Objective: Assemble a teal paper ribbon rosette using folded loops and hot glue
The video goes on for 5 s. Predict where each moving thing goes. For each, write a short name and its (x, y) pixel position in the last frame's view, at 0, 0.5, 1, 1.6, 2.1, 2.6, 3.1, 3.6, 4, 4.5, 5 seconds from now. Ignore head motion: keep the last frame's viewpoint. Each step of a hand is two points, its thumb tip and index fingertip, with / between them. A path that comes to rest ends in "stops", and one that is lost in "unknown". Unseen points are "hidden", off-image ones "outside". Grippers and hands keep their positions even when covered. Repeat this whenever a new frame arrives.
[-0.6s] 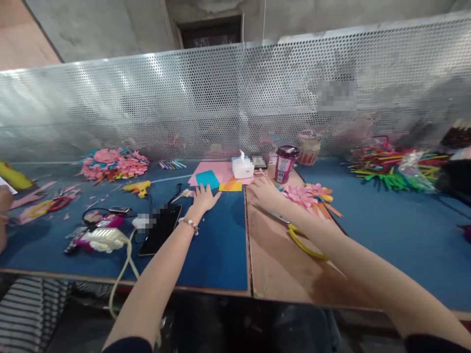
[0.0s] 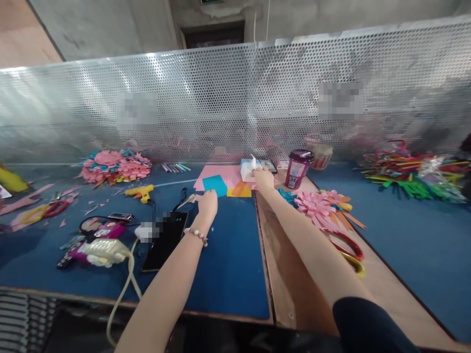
orange paper strip: (238, 188) (238, 188) (238, 188) (235, 183) (238, 192) (238, 195) (237, 195) (238, 196) (239, 198) (241, 201) (241, 201)
left hand: (219, 199)/(215, 194) (223, 197)/(219, 195) (219, 196)/(218, 187) (225, 187)/(223, 182) (235, 194)/(234, 191) (233, 192)/(232, 192) (232, 193)/(232, 192) (235, 192)/(234, 192) (236, 194)/(234, 194) (218, 197)/(215, 187) (226, 195)/(221, 186)
right hand: (251, 178)/(253, 173) (251, 164)/(255, 161) (234, 183)/(235, 178) (231, 180)/(229, 180) (238, 186)/(234, 186) (237, 189)/(235, 191) (237, 190)/(234, 191) (237, 191)/(234, 190) (236, 193)/(234, 191) (238, 191)/(238, 189) (243, 193)/(243, 189)

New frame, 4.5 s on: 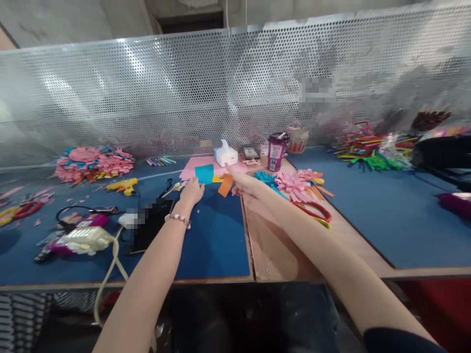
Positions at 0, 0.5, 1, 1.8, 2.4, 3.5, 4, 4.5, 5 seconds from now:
teal paper sheet: (205, 174) (205, 171) (205, 165) (199, 162) (204, 167) (208, 160) (211, 160) stops
yellow paper sheet: (219, 178) (223, 176) (228, 162) (226, 162) (225, 162) (223, 164) (226, 165) stops
left hand: (204, 183)/(200, 175) (212, 182)/(207, 174) (205, 167)/(201, 167) (175, 164)/(188, 162) (199, 171)/(198, 170) (215, 170)/(212, 168) (218, 170)/(214, 170) stops
right hand: (222, 175)/(222, 175) (228, 179)/(228, 175) (233, 167)/(235, 164) unknown

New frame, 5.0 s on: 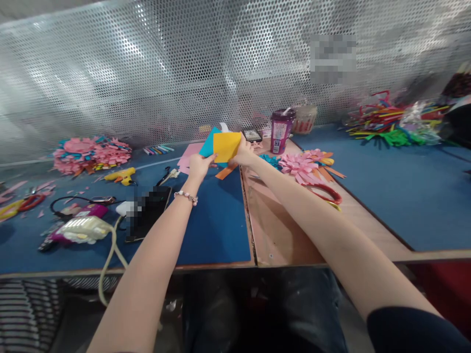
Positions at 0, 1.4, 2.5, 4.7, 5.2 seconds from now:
teal paper sheet: (209, 143) (211, 143) (210, 142) (188, 149) (186, 150)
yellow paper sheet: (227, 147) (225, 145) (223, 145) (224, 168) (227, 165)
left hand: (219, 155)/(216, 154) (221, 154)/(218, 156) (223, 153)/(220, 152) (184, 158)/(181, 151) (181, 152)/(182, 153)
right hand: (229, 166)/(240, 130) (225, 162)/(234, 126) (225, 162)/(227, 127) (228, 157)/(229, 152) (232, 160)/(232, 155)

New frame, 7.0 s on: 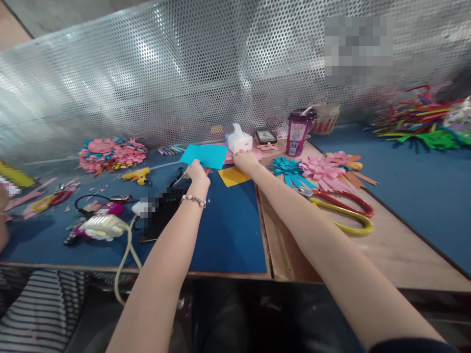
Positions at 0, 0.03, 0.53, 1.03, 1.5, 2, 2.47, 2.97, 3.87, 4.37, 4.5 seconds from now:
teal paper sheet: (204, 156) (204, 156) (192, 154) (215, 149) (248, 171) (260, 175) stops
small pink paper sheet: (234, 158) (234, 158) (234, 146) (256, 127) (249, 137) (237, 148) (233, 149) (235, 156) (239, 167) (236, 160) (236, 159)
left hand: (196, 156)/(197, 158) (196, 156)/(197, 158) (186, 155)/(188, 156) (214, 159)/(212, 154) (243, 178)/(235, 165) (231, 161)/(216, 150) (224, 157)/(224, 154) unknown
right hand: (232, 164)/(232, 157) (232, 163)/(233, 157) (240, 142)/(242, 139) (265, 129)/(263, 131) (261, 138)/(259, 140) (247, 148)/(248, 147) (240, 147)/(236, 147) (253, 138)/(245, 146) (247, 158)/(243, 151) (247, 147)/(243, 149) (245, 156)/(242, 153)

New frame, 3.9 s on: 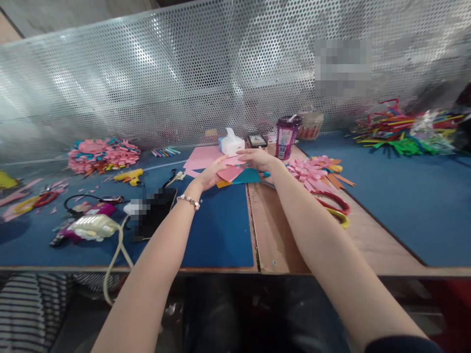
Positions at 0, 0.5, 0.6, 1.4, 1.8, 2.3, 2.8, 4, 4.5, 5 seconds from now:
left hand: (229, 167)/(232, 156) (228, 163)/(231, 159) (227, 160)/(232, 159) (226, 158)/(235, 160) (232, 173)/(230, 165) (229, 180)/(231, 164) (228, 177)/(229, 165) (227, 176)/(229, 166) (225, 174)/(226, 164) (222, 167)/(221, 157)
right hand: (239, 160)/(235, 154) (239, 150)/(235, 151) (236, 158)/(234, 155) (237, 160)/(239, 163) (238, 162)/(243, 159) (242, 162)/(241, 159) (242, 162)/(242, 159) (242, 162)/(241, 160) (243, 159)/(242, 157) (229, 167)/(226, 166)

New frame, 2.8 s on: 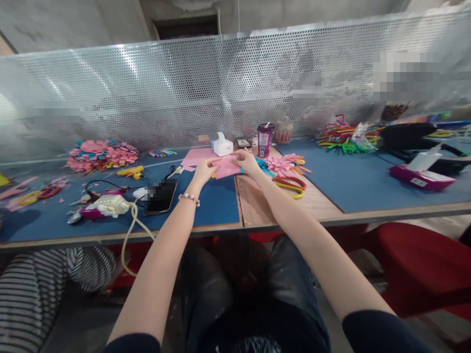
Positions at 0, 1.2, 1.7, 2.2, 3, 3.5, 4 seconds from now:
small pink paper sheet: (226, 166) (226, 167) (226, 165) (224, 160) (220, 156) stops
left hand: (220, 168)/(221, 159) (220, 167)/(221, 160) (218, 166)/(219, 159) (216, 160)/(215, 153) (213, 158)/(212, 151) (213, 159)/(212, 151) (204, 149)/(213, 151)
right hand: (231, 157)/(231, 155) (231, 157)/(231, 156) (232, 155)/(231, 154) (221, 160)/(219, 161) (224, 157)/(221, 157) (228, 155)/(227, 154) (231, 152)/(228, 153)

